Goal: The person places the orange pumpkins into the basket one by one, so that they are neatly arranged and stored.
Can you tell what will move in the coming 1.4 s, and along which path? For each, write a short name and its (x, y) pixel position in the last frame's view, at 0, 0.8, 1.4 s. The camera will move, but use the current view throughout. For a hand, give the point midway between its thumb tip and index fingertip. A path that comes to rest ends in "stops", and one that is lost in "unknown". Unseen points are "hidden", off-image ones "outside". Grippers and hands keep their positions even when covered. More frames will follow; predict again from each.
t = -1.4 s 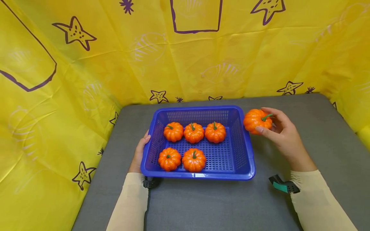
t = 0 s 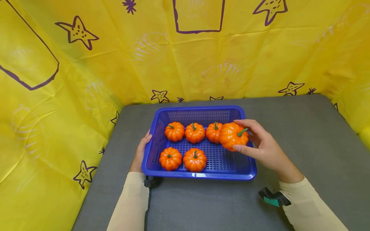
small orange pumpkin: (234, 137) (218, 147) (216, 159)
right hand: (234, 135) (215, 148) (211, 160)

